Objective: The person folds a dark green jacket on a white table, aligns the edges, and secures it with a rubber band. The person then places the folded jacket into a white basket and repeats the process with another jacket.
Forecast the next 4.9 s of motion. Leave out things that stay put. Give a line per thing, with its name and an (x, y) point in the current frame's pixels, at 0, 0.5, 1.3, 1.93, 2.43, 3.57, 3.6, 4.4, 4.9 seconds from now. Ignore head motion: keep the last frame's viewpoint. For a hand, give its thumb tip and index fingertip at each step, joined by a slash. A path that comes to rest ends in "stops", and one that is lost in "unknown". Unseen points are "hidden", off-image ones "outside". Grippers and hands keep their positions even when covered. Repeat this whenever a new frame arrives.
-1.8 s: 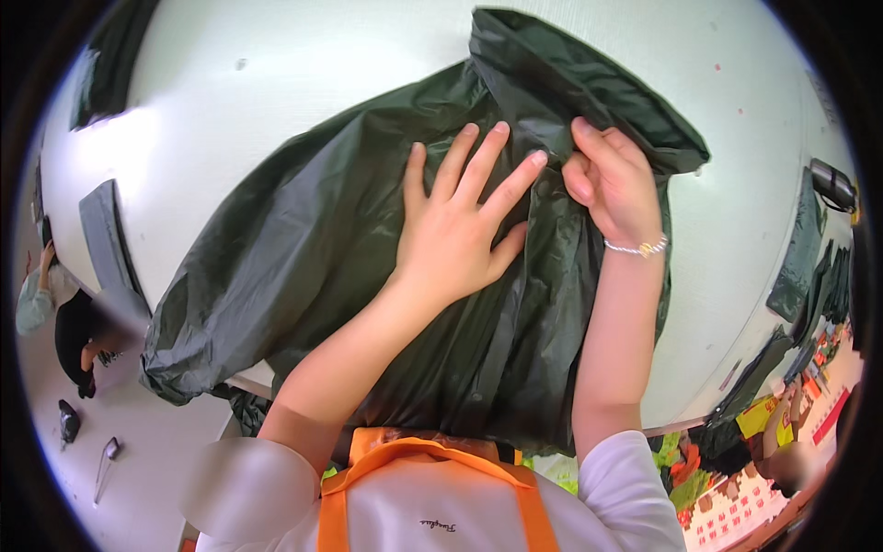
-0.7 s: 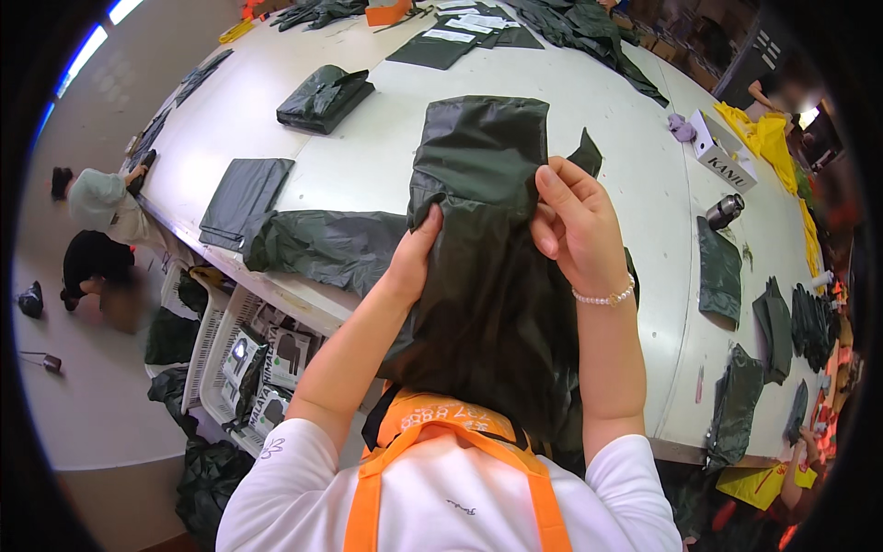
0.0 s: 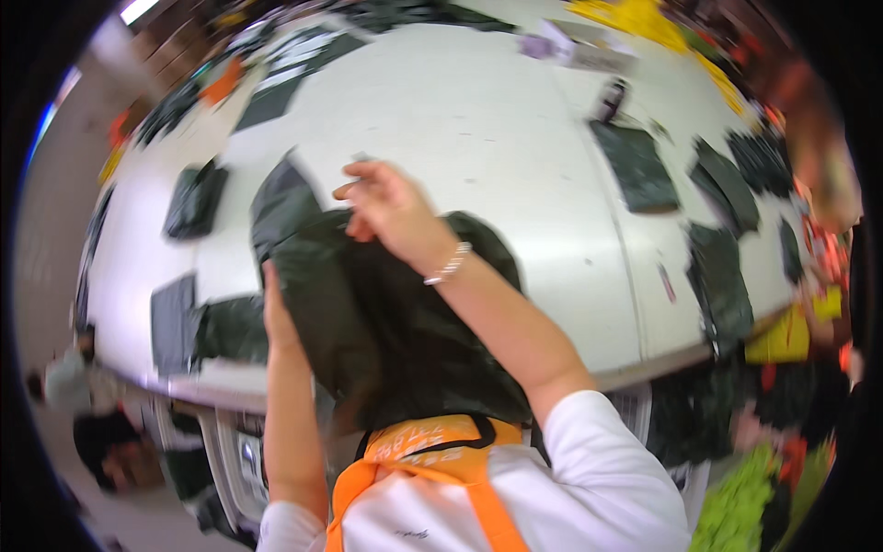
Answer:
dark green jacket: (386, 317) (419, 330) (402, 345) (405, 344) (394, 351) (396, 344) stops
flat dark green fabric piece: (637, 166) (637, 166) (637, 137) (641, 153) (640, 153) (652, 163) (651, 162) (647, 177) (654, 181)
left hand: (267, 264)/(309, 243) (310, 311)/(322, 313) (300, 326)/(301, 329) stops
right hand: (351, 192)/(346, 179) (628, 235)/(636, 234) (642, 156)/(638, 162) (644, 156)/(648, 152) (640, 153)/(643, 152) (667, 193)/(666, 194) (667, 194)/(665, 195) (674, 205)/(677, 204) (677, 206)/(680, 204)

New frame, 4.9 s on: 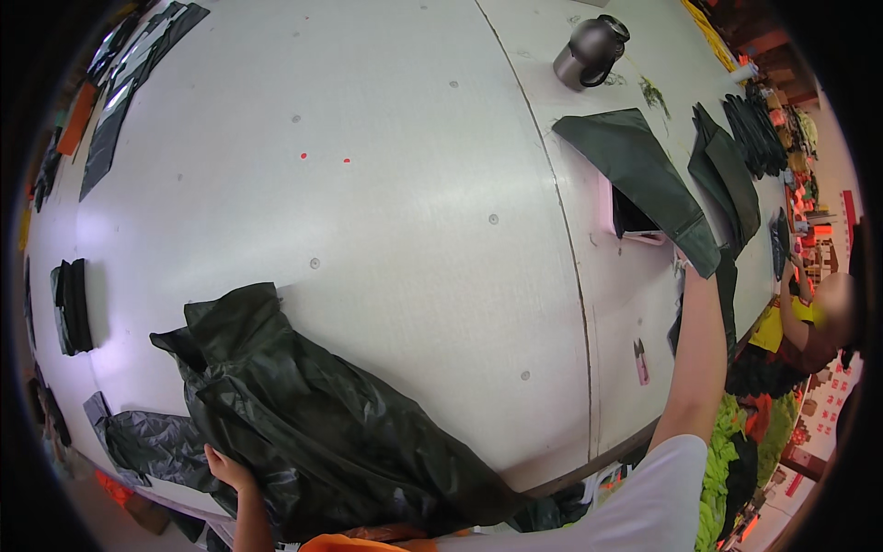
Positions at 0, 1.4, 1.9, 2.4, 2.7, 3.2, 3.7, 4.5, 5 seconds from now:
dark green jacket: (317, 425) (324, 423) (324, 423) (332, 428) (323, 403) (309, 456) outside outside outside
flat dark green fabric piece: (639, 168) (639, 184) (631, 148) (623, 180) stops
yellow rubber band: hidden hidden (625, 255) (618, 249) (551, 314) (301, 486) outside outside hidden
left hand: (211, 445)/(209, 441) (214, 444)/(212, 439) (215, 447)/(218, 443) (218, 447)/(219, 442) (207, 430)/(219, 421) (232, 383)/(234, 369) outside outside outside
right hand: (668, 210)/(671, 203) (659, 250)/(678, 235) (658, 193)/(649, 208) (609, 280)/(613, 269) (527, 356)/(520, 353) (299, 508)/(269, 485) outside unknown

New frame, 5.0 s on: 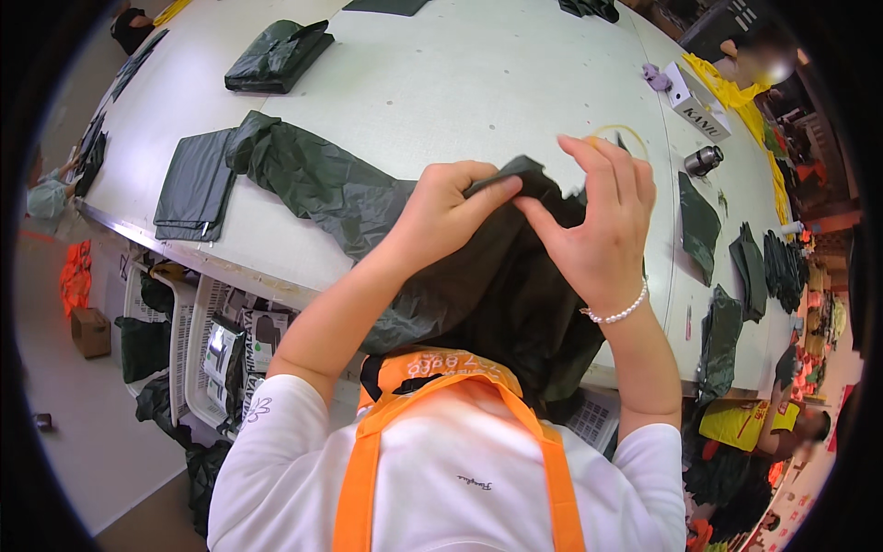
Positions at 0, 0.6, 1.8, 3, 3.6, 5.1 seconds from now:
dark green jacket: (490, 276) (510, 277) (510, 288) (493, 285) (493, 310) (488, 292)
yellow rubber band: (617, 142) hidden (576, 197) (547, 214) (523, 231) (497, 187)
left hand: (511, 187)/(499, 197) (504, 174)/(512, 184) (525, 177)/(532, 188) (469, 171)/(472, 169) (510, 225)/(521, 212) (473, 174)/(475, 158)
right hand: (542, 192)/(568, 170) (576, 207)/(581, 208) (547, 214)/(589, 168) (646, 278)/(631, 221) (514, 246)/(536, 215) (545, 242)/(561, 247)

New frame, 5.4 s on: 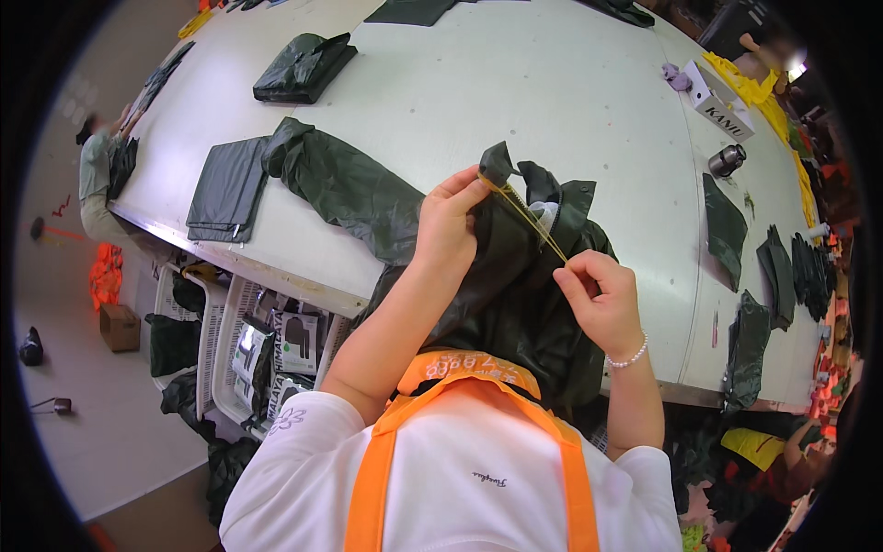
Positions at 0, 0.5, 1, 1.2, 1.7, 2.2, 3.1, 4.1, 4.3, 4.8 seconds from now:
dark green jacket: (504, 283) (499, 289) (504, 289) (504, 287) (489, 289) (483, 291) (495, 287) (492, 286) (510, 272) (627, 356)
yellow rubber band: (521, 214) (510, 209) (523, 213) (513, 210) (491, 200) (492, 206) (533, 215) (424, 191) (424, 191) (564, 319)
left hand: (484, 179)/(486, 166) (485, 187)/(489, 173) (471, 177)/(473, 164) (472, 178)/(480, 165) (475, 193)/(480, 187) (470, 189)/(472, 182) (510, 222)/(521, 210) (439, 283)/(416, 229) (500, 300)/(498, 272) (549, 425)/(584, 397)
right hand: (557, 275)/(572, 282) (533, 266)/(548, 263) (567, 273)/(585, 282) (545, 278)/(553, 270) (500, 218)/(509, 215) (502, 233)/(503, 237) (510, 236)/(527, 188) (563, 312)/(614, 285) (504, 309)/(550, 270) (595, 399)/(611, 380)

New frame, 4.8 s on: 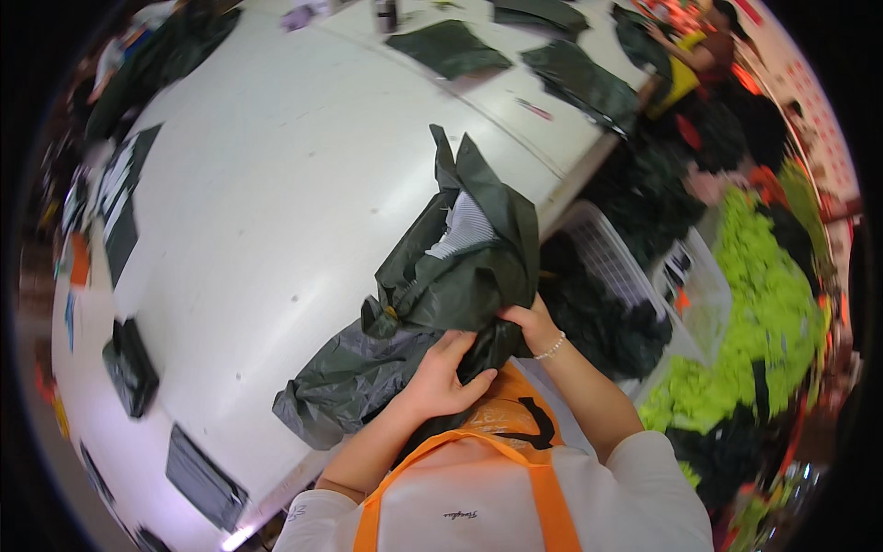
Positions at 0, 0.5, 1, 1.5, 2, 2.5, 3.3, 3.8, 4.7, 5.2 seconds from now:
dark green jacket: (448, 283) (630, 319) (636, 245) (681, 338) (699, 397) (723, 338) (676, 323) stops
dark green jacket: (607, 320) (607, 320) (607, 320) (607, 320) (607, 320) (607, 320) (632, 342) (664, 364) (616, 356) (651, 383)
yellow rubber band: (390, 313) (631, 313) (649, 279) hidden hidden hidden hidden hidden hidden hidden
left hand: (487, 377)/(481, 329) (576, 409)/(611, 341) (602, 286)/(602, 268) (673, 378)/(688, 365) (698, 425)/(705, 399) (563, 443)/(551, 444) (536, 500)/(526, 504) (605, 383)/(591, 400) (581, 437)/(581, 422) (638, 415)/(651, 353)
right hand: (497, 310)/(491, 279) (678, 365)/(668, 326) (658, 323)/(678, 302) (673, 360)/(686, 359) (702, 412)/(700, 408) (724, 348)/(729, 340) (638, 352)/(644, 334) (669, 409)/(668, 400) (662, 359)/(653, 350) (720, 404)/(719, 393)

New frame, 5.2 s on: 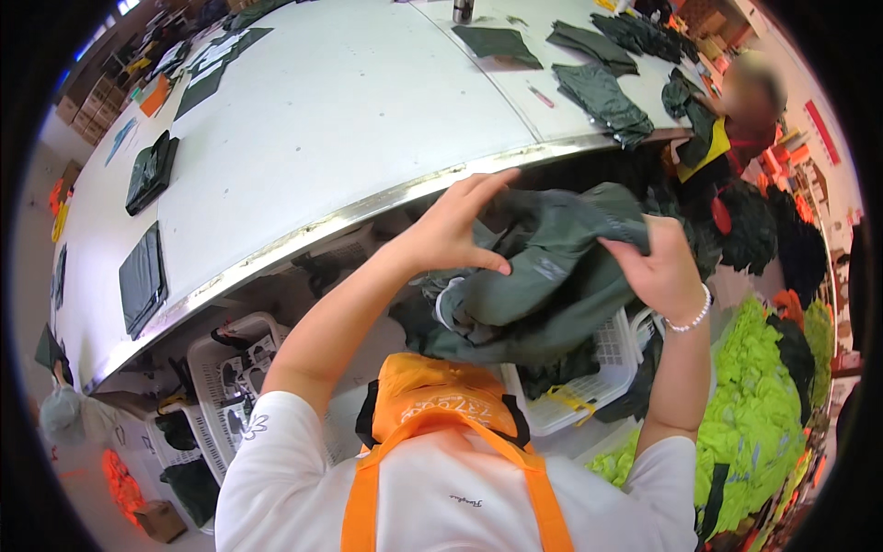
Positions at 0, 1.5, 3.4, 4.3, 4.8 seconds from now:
dark green jacket: (545, 276) (523, 230) (352, 106) (476, 146) (574, 102)
left hand: (507, 273)/(516, 174) (409, 106)/(375, 103) outside (295, 237)/(351, 215) (488, 210)/(469, 165)
right hand: (604, 245)/(601, 228) (667, 304)/(667, 294) (347, 152)/(335, 117) (524, 18)/outside outside

